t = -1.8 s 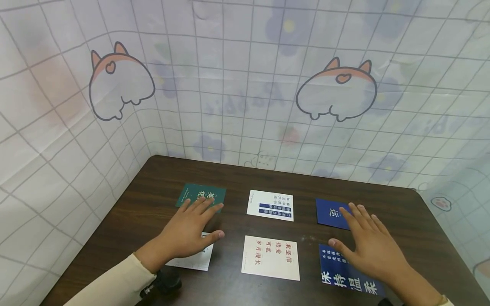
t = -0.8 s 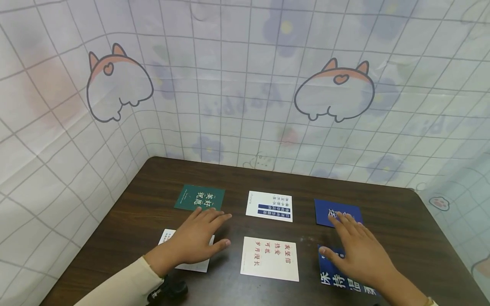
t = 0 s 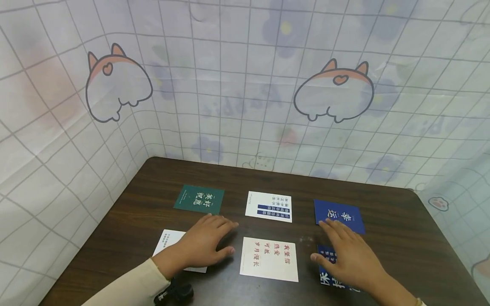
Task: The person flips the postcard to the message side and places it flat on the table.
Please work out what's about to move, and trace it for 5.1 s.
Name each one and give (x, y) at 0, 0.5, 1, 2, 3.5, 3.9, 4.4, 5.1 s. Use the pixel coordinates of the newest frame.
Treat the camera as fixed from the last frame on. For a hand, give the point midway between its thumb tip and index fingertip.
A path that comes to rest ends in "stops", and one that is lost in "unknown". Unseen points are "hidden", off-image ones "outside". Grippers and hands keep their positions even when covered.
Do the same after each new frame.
left hand: (236, 234) (238, 237) (240, 240) (245, 244) stops
right hand: (313, 235) (308, 238) (303, 240) (294, 247) (288, 253) (287, 254) (287, 252) (290, 251)

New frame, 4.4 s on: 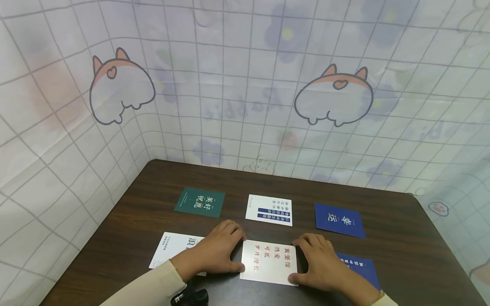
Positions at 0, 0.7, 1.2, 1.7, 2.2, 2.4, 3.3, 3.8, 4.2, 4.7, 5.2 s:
cream postcard with red lettering: (269, 263) (270, 261) (271, 259) (272, 256) stops

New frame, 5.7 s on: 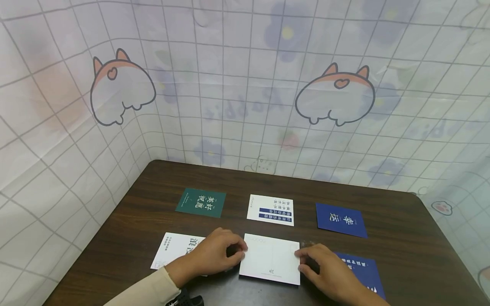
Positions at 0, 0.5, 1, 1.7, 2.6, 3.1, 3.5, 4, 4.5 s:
left hand: (245, 249) (244, 253) (243, 255) (243, 256) (243, 256) (246, 255) (255, 256) (265, 258) (275, 261)
right hand: (293, 257) (292, 261) (291, 263) (290, 264) (291, 265) (297, 264) (303, 263) (314, 263) (322, 264)

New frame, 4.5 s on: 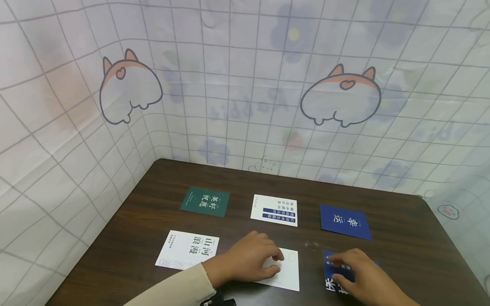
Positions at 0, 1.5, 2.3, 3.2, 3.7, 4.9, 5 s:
left hand: (279, 261) (306, 266) (313, 267) (322, 263) stops
right hand: (325, 265) (352, 265) (360, 265) (365, 271) stops

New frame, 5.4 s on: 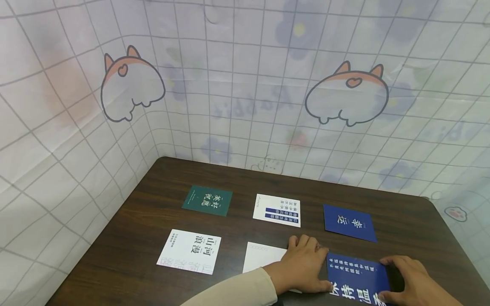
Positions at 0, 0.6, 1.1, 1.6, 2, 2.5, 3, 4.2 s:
blue postcard with large white characters and lines of small text: (359, 280) (359, 279) (361, 279) (360, 277) (361, 275) (362, 271) (363, 266) (364, 263)
left hand: (327, 264) (326, 263) (328, 259) (329, 256) (330, 254) (328, 250) (326, 255) (324, 253)
right hand: (373, 273) (373, 272) (377, 268) (380, 264) (380, 266) (384, 265) (385, 264) (386, 268)

